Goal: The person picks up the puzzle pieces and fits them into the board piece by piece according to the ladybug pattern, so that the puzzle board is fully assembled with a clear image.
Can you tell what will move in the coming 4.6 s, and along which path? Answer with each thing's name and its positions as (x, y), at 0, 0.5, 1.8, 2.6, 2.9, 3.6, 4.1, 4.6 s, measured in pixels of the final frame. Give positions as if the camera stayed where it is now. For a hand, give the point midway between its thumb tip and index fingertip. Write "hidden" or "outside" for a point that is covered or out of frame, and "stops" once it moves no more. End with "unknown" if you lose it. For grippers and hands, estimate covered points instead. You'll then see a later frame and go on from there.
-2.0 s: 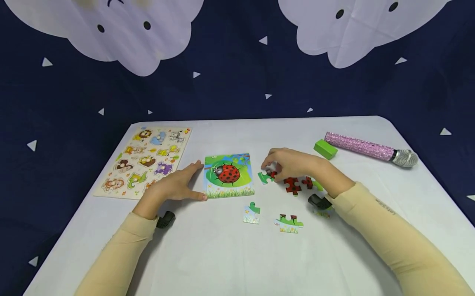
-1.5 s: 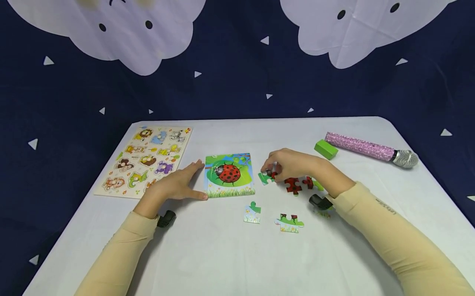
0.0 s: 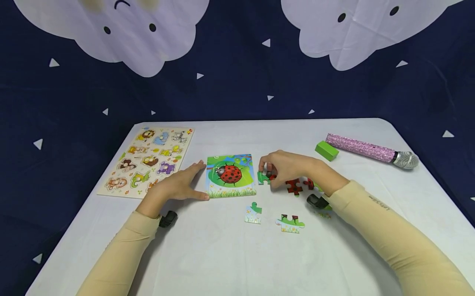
green ladybug-head puzzle piece: (266, 177) (256, 175) (234, 174) (220, 175) (218, 173) stops
right hand: (267, 180) (257, 178) (237, 177) (222, 178) (221, 178) (218, 177) stops

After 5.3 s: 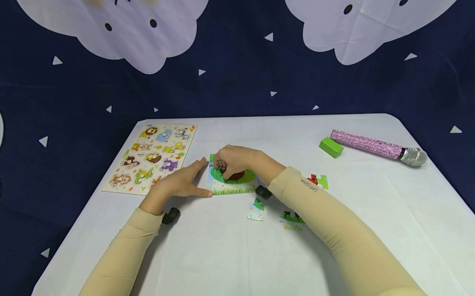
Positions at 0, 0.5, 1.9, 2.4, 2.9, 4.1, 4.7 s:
right hand: (220, 174) (220, 174) (239, 181) (248, 198) (254, 210) (254, 214) (254, 214)

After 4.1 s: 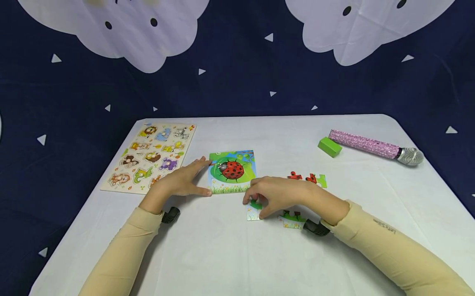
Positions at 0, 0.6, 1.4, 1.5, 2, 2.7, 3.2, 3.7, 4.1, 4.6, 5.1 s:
red black-spotted puzzle piece: (295, 177) (295, 177) (295, 177) (295, 177) (295, 177) (295, 177) (295, 177) (297, 179) (297, 179) (292, 179) (281, 170)
right hand: (254, 213) (254, 213) (254, 214) (254, 213) (254, 213) (259, 209) (279, 184) (294, 180) (295, 184) (293, 182) (284, 173)

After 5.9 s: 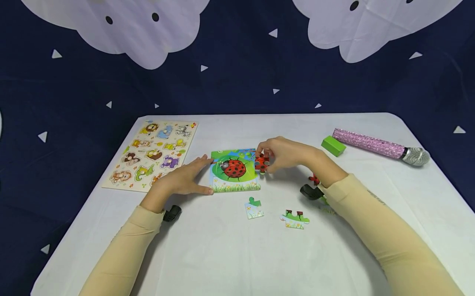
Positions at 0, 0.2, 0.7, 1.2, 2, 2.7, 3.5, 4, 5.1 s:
red black-spotted puzzle piece: (262, 164) (258, 163) (249, 163) (237, 167) stops
right hand: (263, 165) (259, 165) (249, 165) (238, 168) (235, 171) (234, 172) (235, 173) (234, 173) (249, 162)

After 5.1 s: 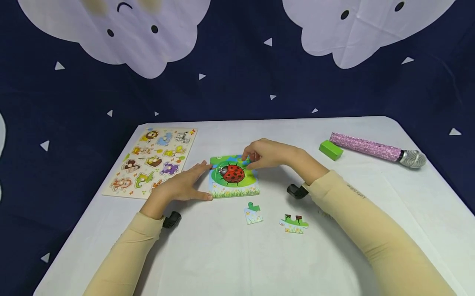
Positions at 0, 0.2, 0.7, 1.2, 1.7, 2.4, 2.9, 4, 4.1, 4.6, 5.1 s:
red and lime-green puzzle piece: (319, 181) (319, 181) (319, 181) (319, 181) (319, 181) (313, 183) (312, 183) (287, 171) (285, 170) (270, 167) (260, 167)
right hand: (247, 167) (255, 164) (284, 165) (304, 174) (316, 182) (319, 186) (319, 186) (292, 175) (289, 174) (273, 171) (263, 170)

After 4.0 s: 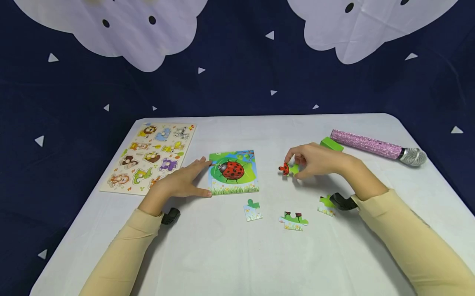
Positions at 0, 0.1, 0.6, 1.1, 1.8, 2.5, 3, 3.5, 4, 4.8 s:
red and lime-green puzzle piece: (289, 169) (286, 169) (271, 166) (261, 166) (247, 168) stops
right hand: (292, 172) (290, 172) (274, 168) (263, 167) (249, 171) (246, 172) stops

